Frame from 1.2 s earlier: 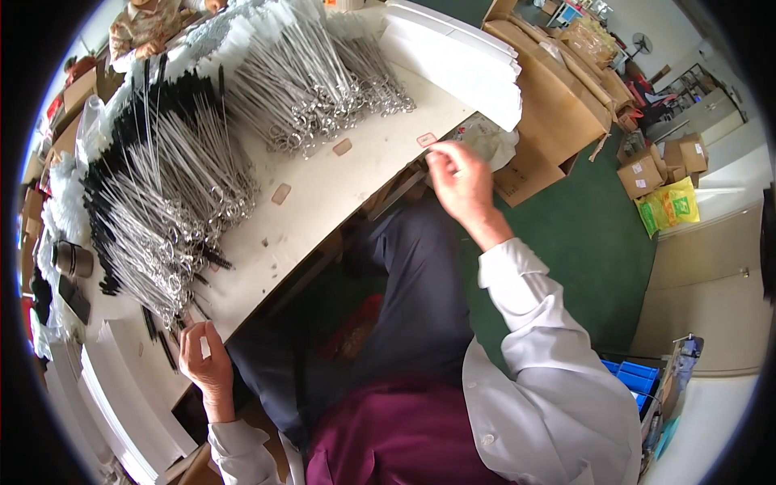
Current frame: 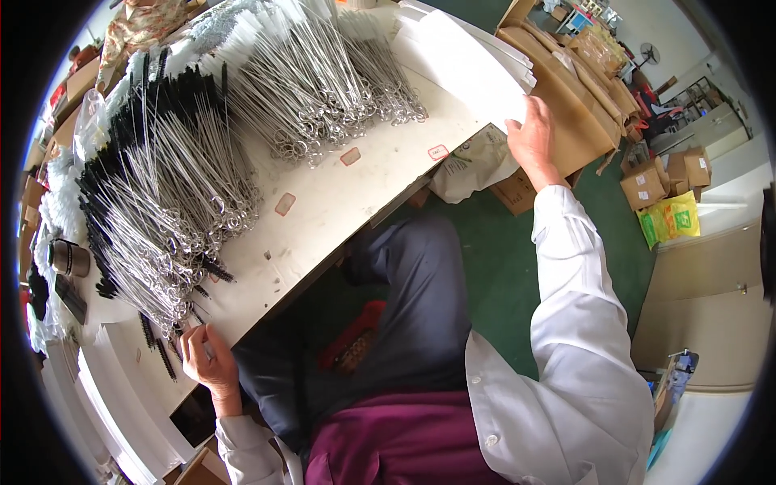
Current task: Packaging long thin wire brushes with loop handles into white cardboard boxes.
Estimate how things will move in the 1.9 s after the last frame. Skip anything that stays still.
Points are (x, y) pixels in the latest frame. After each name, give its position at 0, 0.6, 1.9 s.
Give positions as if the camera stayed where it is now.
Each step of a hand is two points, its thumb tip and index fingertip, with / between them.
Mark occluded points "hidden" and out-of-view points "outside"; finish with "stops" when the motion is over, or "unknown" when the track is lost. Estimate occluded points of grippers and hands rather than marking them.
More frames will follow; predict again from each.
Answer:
flat white cardboard box: (463, 65) (236, 339) (233, 366)
left hand: (204, 328)/(204, 330) (314, 356)/(289, 326) (283, 333)/(259, 298)
right hand: (507, 119)/(522, 96) (363, 294)/(325, 260) (304, 299)/(308, 286)

